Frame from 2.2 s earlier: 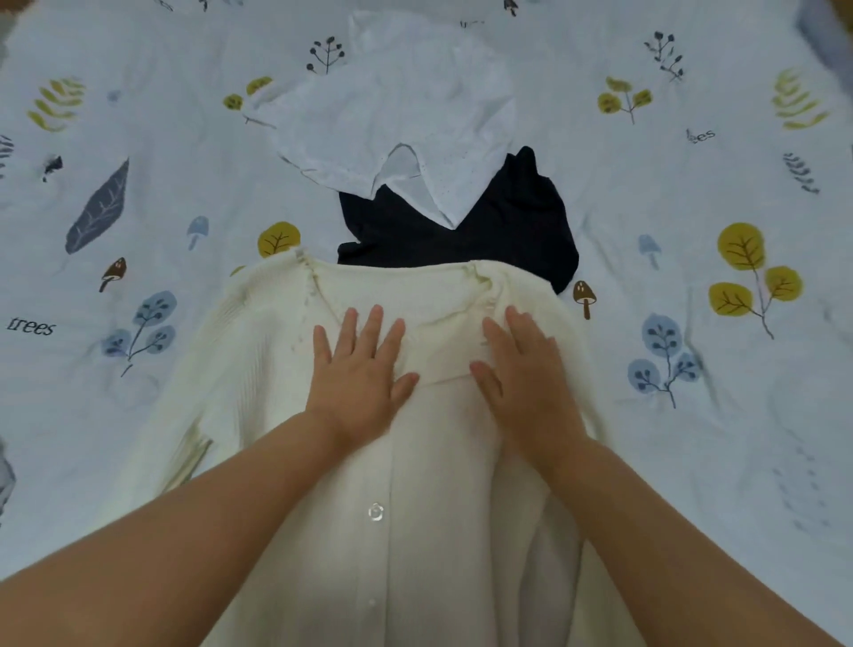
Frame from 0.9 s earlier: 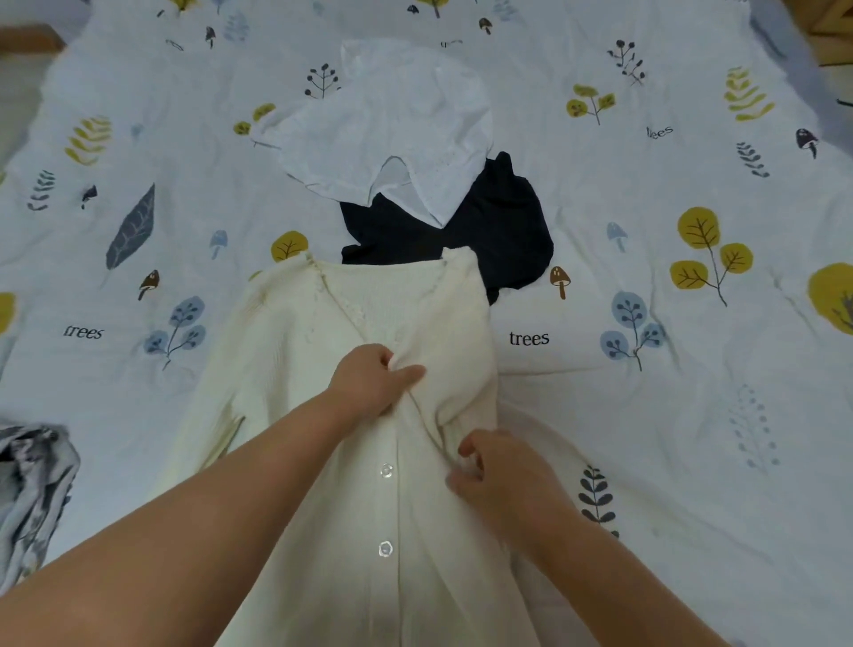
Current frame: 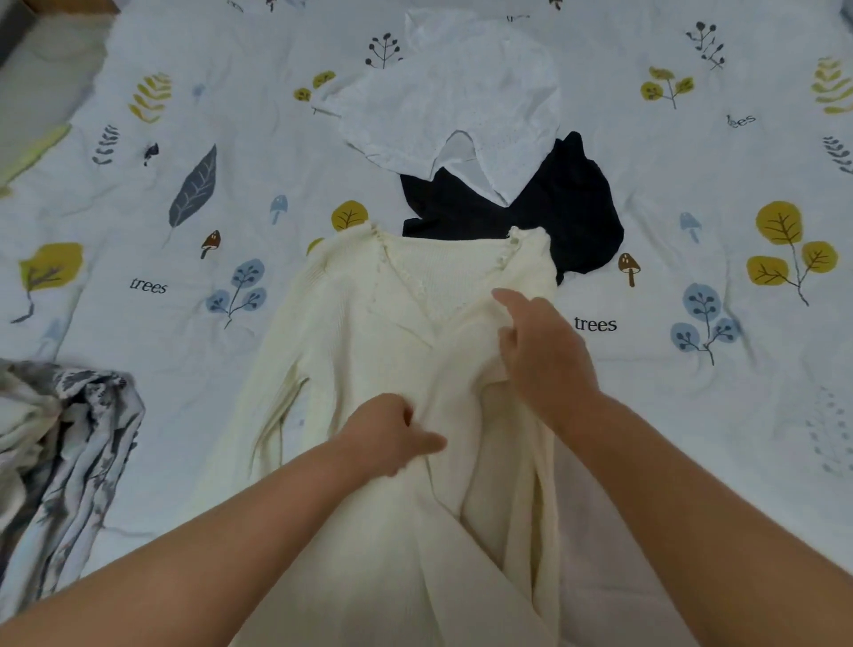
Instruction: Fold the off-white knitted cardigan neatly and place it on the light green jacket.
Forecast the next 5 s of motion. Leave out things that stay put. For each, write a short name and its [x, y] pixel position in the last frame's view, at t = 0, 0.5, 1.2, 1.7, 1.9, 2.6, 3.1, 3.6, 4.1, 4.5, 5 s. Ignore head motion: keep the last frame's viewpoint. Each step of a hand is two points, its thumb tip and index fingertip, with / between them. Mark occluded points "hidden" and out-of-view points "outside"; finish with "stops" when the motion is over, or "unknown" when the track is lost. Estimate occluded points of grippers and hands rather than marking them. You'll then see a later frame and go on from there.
off-white knitted cardigan: [407, 447] [414, 454] [431, 452] [431, 452] [431, 449] [434, 447] [442, 459] [441, 459] [448, 447] [438, 449] [439, 460]
left hand: [443, 442]/[415, 441] [396, 457]/[397, 447] [318, 518]/[353, 507] [289, 595]/[279, 598] [276, 585]/[277, 576] [432, 455]/[431, 423] [563, 385]/[573, 386] [590, 412]/[603, 400] [574, 407]/[583, 367] [523, 418]/[513, 361] [248, 349]/[257, 330]
right hand: [506, 319]/[496, 280] [517, 278]/[518, 278] [535, 282]/[549, 274] [547, 269]/[560, 269] [534, 278]/[553, 249] [554, 334]/[563, 297] [553, 507]/[566, 512] [568, 604]/[582, 577] [641, 500]/[664, 452] [532, 398]/[545, 349] [392, 406]/[385, 372]

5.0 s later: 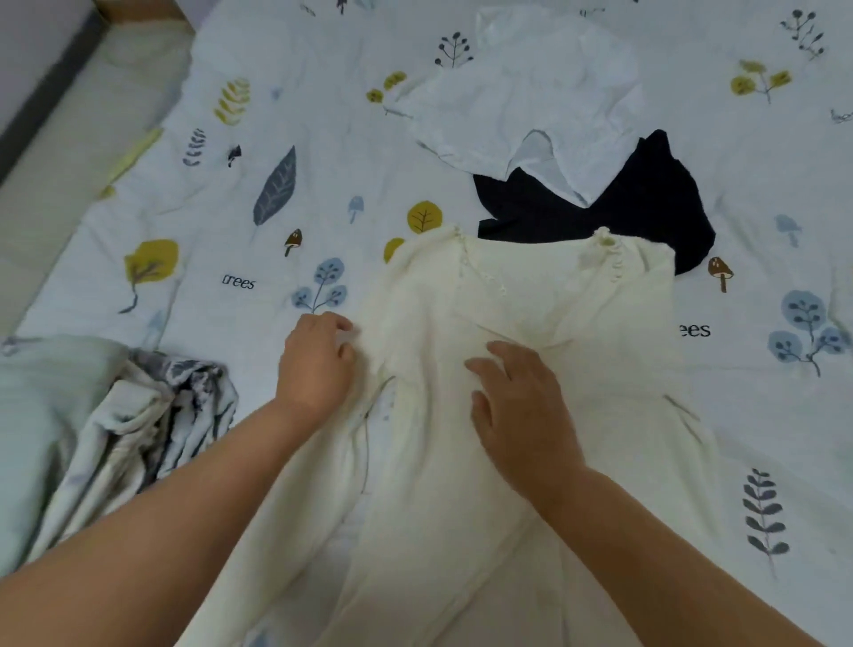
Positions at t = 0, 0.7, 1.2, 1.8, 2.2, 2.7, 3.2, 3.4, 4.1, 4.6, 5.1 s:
off-white knitted cardigan: [520, 460] [505, 476] [509, 476] [526, 460] [532, 453] [534, 454] [529, 453] [526, 450] [531, 425] [528, 419] [519, 433]
left hand: [338, 345]/[344, 326] [340, 374]/[310, 373] [464, 306]/[445, 302] [459, 330]/[477, 296] [466, 301]/[470, 289] [453, 266]/[456, 244] [438, 314]/[382, 305] [421, 328]/[405, 340] [374, 267]/[371, 277] [461, 322]/[432, 271] [474, 344]/[451, 285]
right hand: [481, 406]/[475, 371] [256, 510]/[272, 519] [511, 506]/[505, 460] [545, 510]/[573, 492] [626, 549]/[631, 536] [660, 589]/[647, 562] [632, 525]/[658, 489] [648, 405]/[677, 381] [692, 259]/[702, 263] [570, 321]/[627, 276] [575, 337]/[615, 288]

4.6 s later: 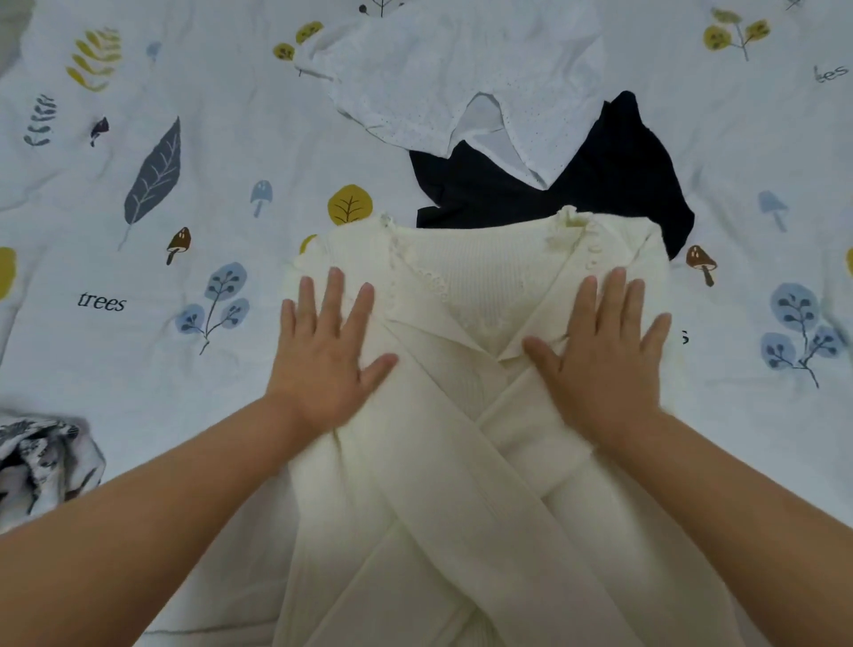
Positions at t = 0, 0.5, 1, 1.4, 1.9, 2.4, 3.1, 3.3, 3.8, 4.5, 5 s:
off-white knitted cardigan: [486, 460] [474, 489] [478, 508] [487, 520] [499, 545] [505, 551] [486, 364] [485, 345] [471, 336] [475, 336] [468, 333]
left hand: [397, 344]/[360, 277] [411, 378]/[380, 298] [415, 600]/[400, 523] outside outside outside [282, 276]/[282, 280] [286, 240]/[287, 240] [439, 325]/[428, 260] [450, 387]/[443, 315] [497, 364]/[503, 304]
right hand: [532, 333]/[597, 273] [539, 360]/[586, 294] [510, 624]/[532, 553] outside outside outside [675, 276]/[690, 294] [669, 249]/[656, 256] [505, 301]/[543, 239] [551, 369]/[574, 308] [641, 379]/[679, 356]

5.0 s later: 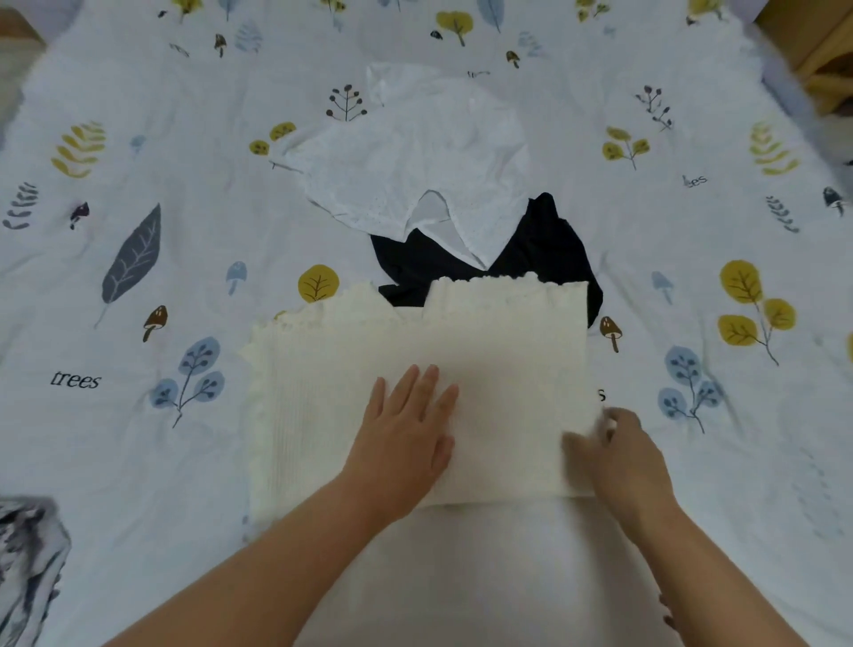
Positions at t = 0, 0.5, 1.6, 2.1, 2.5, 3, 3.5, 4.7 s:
off-white knitted cardigan: [424, 398] [406, 402] [268, 403] [275, 397] [274, 407] [20, 569] hidden hidden
left hand: [448, 426]/[452, 372] [420, 333]/[440, 328] [312, 381]/[308, 327] [282, 370]/[205, 340] [288, 400]/[288, 400] [208, 455]/[203, 419] unknown
right hand: [568, 433]/[598, 410] [495, 430]/[506, 400] [324, 396]/[359, 341] [389, 383]/[429, 328] [365, 406]/[391, 381] [335, 464]/[339, 419] unknown

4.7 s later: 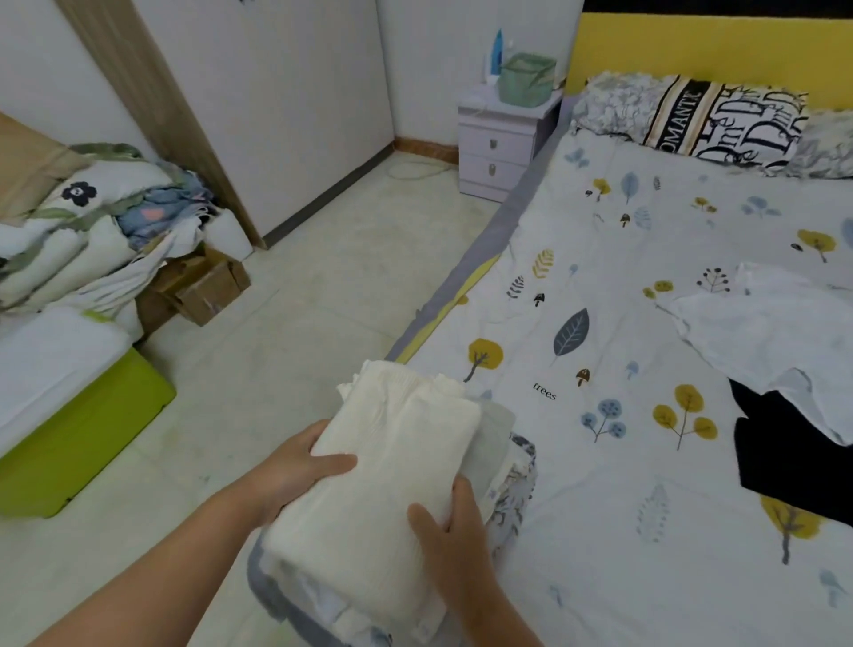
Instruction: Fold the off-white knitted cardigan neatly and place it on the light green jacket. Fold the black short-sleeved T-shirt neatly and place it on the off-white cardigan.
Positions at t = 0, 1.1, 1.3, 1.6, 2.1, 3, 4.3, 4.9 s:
black short-sleeved T-shirt: [797, 451] [797, 451] [797, 451] [797, 451] [797, 451] [797, 451] outside outside
left hand: [361, 459]/[356, 429] [388, 468]/[391, 424] [389, 442]/[389, 437] [421, 426]/[422, 440] [641, 463]/[630, 463] [851, 452]/[844, 453] outside outside
right hand: [407, 511]/[426, 482] [397, 496]/[415, 455] [415, 470]/[416, 454] [441, 481]/[430, 478] [700, 549]/[678, 541] outside outside outside

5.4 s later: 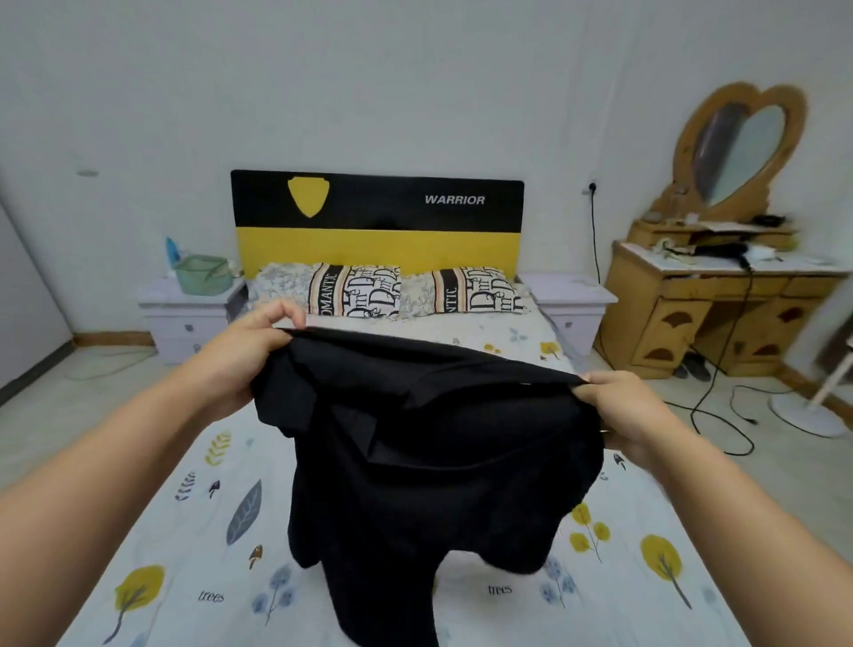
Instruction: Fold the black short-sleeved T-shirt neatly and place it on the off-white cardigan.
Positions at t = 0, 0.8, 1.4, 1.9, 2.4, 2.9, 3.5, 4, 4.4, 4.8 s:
black short-sleeved T-shirt: [420, 460] [435, 466] [404, 459] [444, 498] [461, 591] outside outside [421, 621] [418, 633] [418, 629]
left hand: [298, 348]/[307, 335] [331, 328]/[347, 345] [298, 310]/[314, 312] [286, 304]/[292, 324] [265, 455]/[246, 484] [73, 621]/[116, 588] [320, 535]/[321, 549] [351, 516]/[346, 521] [352, 525]/[334, 526] [332, 575]/[327, 578]
right hand: [570, 399]/[558, 399] [509, 352]/[523, 343] [563, 361]/[554, 378] [582, 400]/[576, 365] [648, 420]/[644, 446] [756, 543]/[736, 538] [523, 539]/[521, 553] [487, 512]/[488, 518] [478, 519]/[487, 518] [487, 557]/[498, 559]

